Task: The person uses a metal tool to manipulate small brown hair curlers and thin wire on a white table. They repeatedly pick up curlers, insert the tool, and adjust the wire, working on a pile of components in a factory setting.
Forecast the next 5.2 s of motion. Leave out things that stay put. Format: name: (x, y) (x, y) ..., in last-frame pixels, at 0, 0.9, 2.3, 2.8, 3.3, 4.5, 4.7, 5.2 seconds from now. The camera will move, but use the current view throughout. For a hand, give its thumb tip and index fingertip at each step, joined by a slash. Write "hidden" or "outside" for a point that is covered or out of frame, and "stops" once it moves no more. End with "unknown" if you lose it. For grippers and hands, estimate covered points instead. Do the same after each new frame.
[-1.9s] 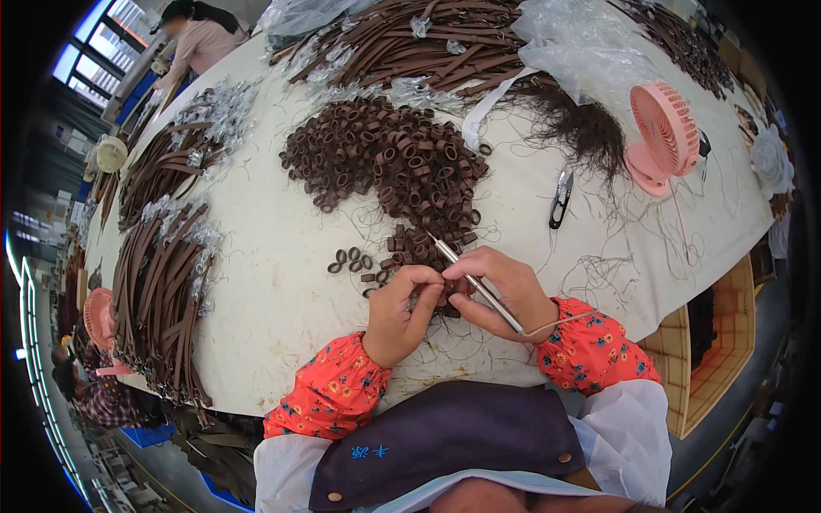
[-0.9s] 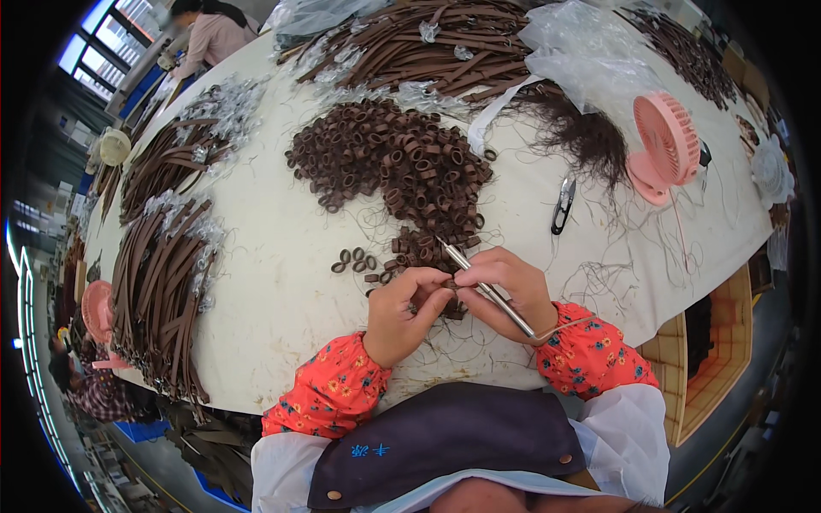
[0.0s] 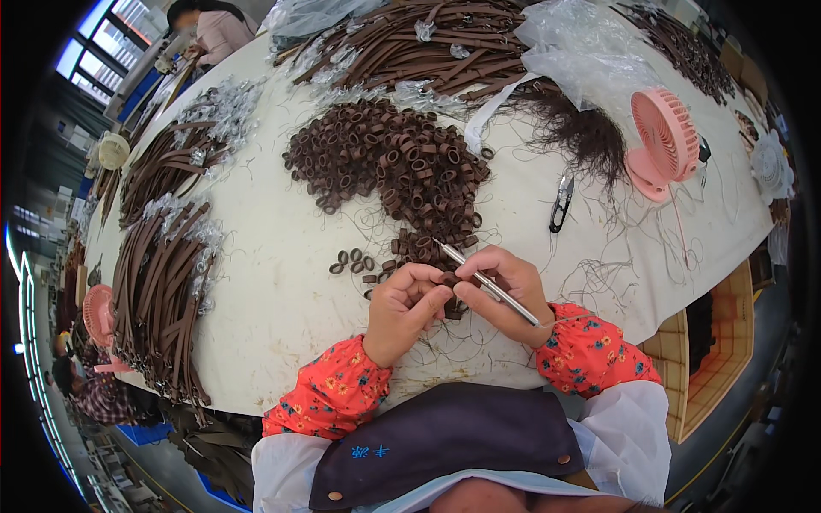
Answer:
silver pen-shaped metal tool: (489, 283) (520, 259) (483, 282) (520, 259) (518, 262) (514, 261) (486, 278) (484, 289)
left hand: (445, 288)/(442, 277) (437, 281)/(436, 280) (443, 290)/(449, 287) (429, 276)/(433, 278) (430, 277)/(434, 279) (440, 296)/(440, 280) (444, 299)/(440, 285) (449, 294)/(447, 271)
right hand: (463, 289)/(463, 268) (508, 256)/(485, 265) (465, 299)/(456, 272) (508, 262)/(486, 264) (506, 265)/(484, 271) (491, 268)/(483, 255) (467, 292)/(464, 270) (470, 293)/(466, 279)

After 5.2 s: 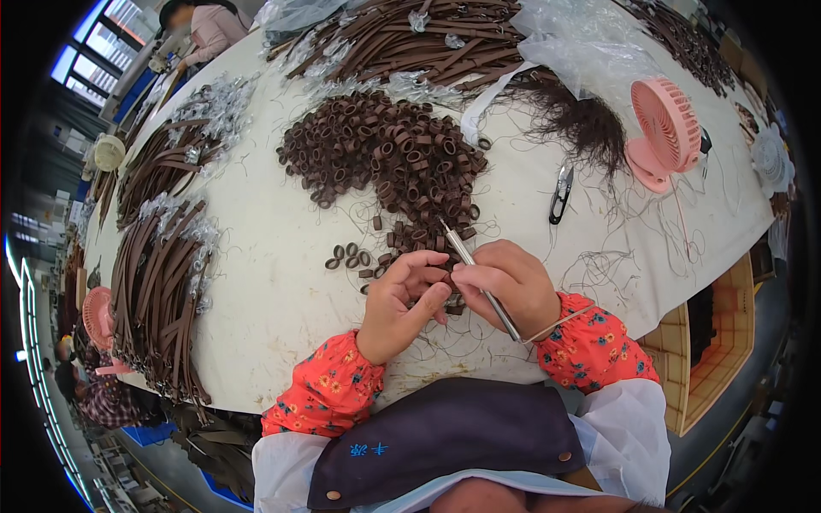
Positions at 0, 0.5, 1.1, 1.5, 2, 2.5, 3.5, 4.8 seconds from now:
silver pen-shaped metal tool: (482, 283) (482, 285) (519, 252) (512, 255) (478, 274) (482, 288) (510, 263) (490, 263)
left hand: (447, 289)/(445, 265) (438, 281)/(443, 271) (428, 277)/(432, 272) (429, 279)/(430, 275) (436, 279)/(438, 268) (437, 279)/(443, 274) (426, 271)/(430, 271) (446, 286)/(445, 280)
right hand: (469, 287)/(464, 273) (465, 290)/(461, 278) (508, 251)/(484, 260) (501, 252)/(480, 264) (461, 290)/(460, 265) (467, 293)/(461, 281) (497, 263)/(480, 273) (463, 281)/(466, 251)

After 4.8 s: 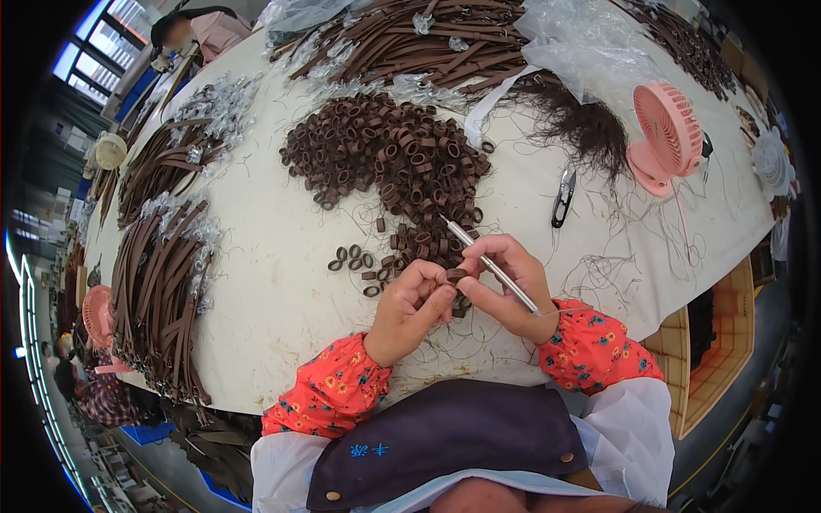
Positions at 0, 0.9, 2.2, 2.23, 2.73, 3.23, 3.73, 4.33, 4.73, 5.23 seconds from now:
silver pen-shaped metal tool: (493, 265) (484, 273) (513, 272) (514, 272) (490, 263) (486, 269) (483, 272) (483, 282) (518, 260) (517, 263)
small brown loop: (455, 276) (450, 279) (440, 273) (440, 273) (457, 277) (455, 277) (453, 283) (451, 294) (437, 269) (437, 270)
left hand: (449, 289)/(448, 282) (441, 282)/(442, 278) (432, 273)/(435, 271) (431, 272)/(435, 271) (440, 282)/(444, 281) (443, 289)/(442, 274) (433, 289)/(441, 283) (439, 293)/(438, 292) (432, 284)/(433, 280) (433, 284)/(432, 278)
right hand: (466, 284)/(469, 254) (466, 287)/(462, 260) (501, 273)/(483, 276) (501, 273)/(484, 276) (468, 286)/(468, 261) (466, 284)/(466, 264) (464, 291)/(461, 269) (468, 294)/(462, 281) (508, 262)/(487, 258) (505, 265)/(487, 269)

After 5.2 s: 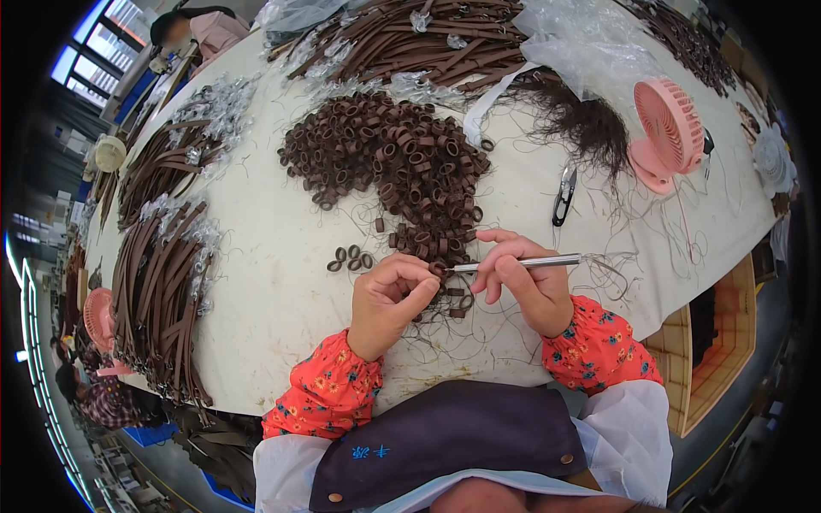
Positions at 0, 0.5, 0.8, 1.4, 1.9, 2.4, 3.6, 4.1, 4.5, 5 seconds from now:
silver pen-shaped metal tool: (517, 263) (526, 254) (525, 255) (477, 270) (481, 265) (505, 260) (478, 283) (520, 258) (513, 262) (491, 276)
small brown loop: hidden hidden (434, 282) (449, 286) (455, 275) (478, 274) (449, 289) (444, 285) (444, 287) (451, 285)
left hand: (432, 284)/(432, 278) (418, 276)/(418, 264) (429, 284)/(429, 275) (435, 284)/(438, 277) (441, 288)/(440, 277) (426, 280)/(420, 256) (440, 284)/(444, 279) (428, 276)/(431, 273) (429, 275)/(432, 273) (434, 280)/(436, 275)
right hand: (505, 265)/(487, 269) (519, 248)/(498, 257) (516, 251)/(493, 254) (455, 301)/(456, 268) (467, 286)/(463, 263) (482, 288)/(483, 259) (461, 299)/(459, 274) (501, 260)/(478, 266) (495, 263)/(475, 274) (463, 289)/(464, 262)

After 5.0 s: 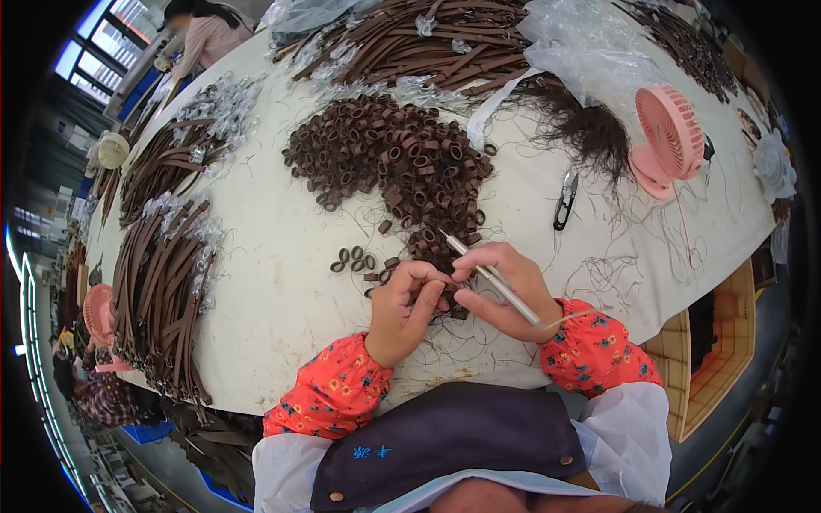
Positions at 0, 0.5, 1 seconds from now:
silver pen-shaped metal tool: (493, 278) (521, 262) (514, 266)
right hand: (465, 291)/(466, 265) (505, 263)/(483, 266) (497, 269)/(476, 277)

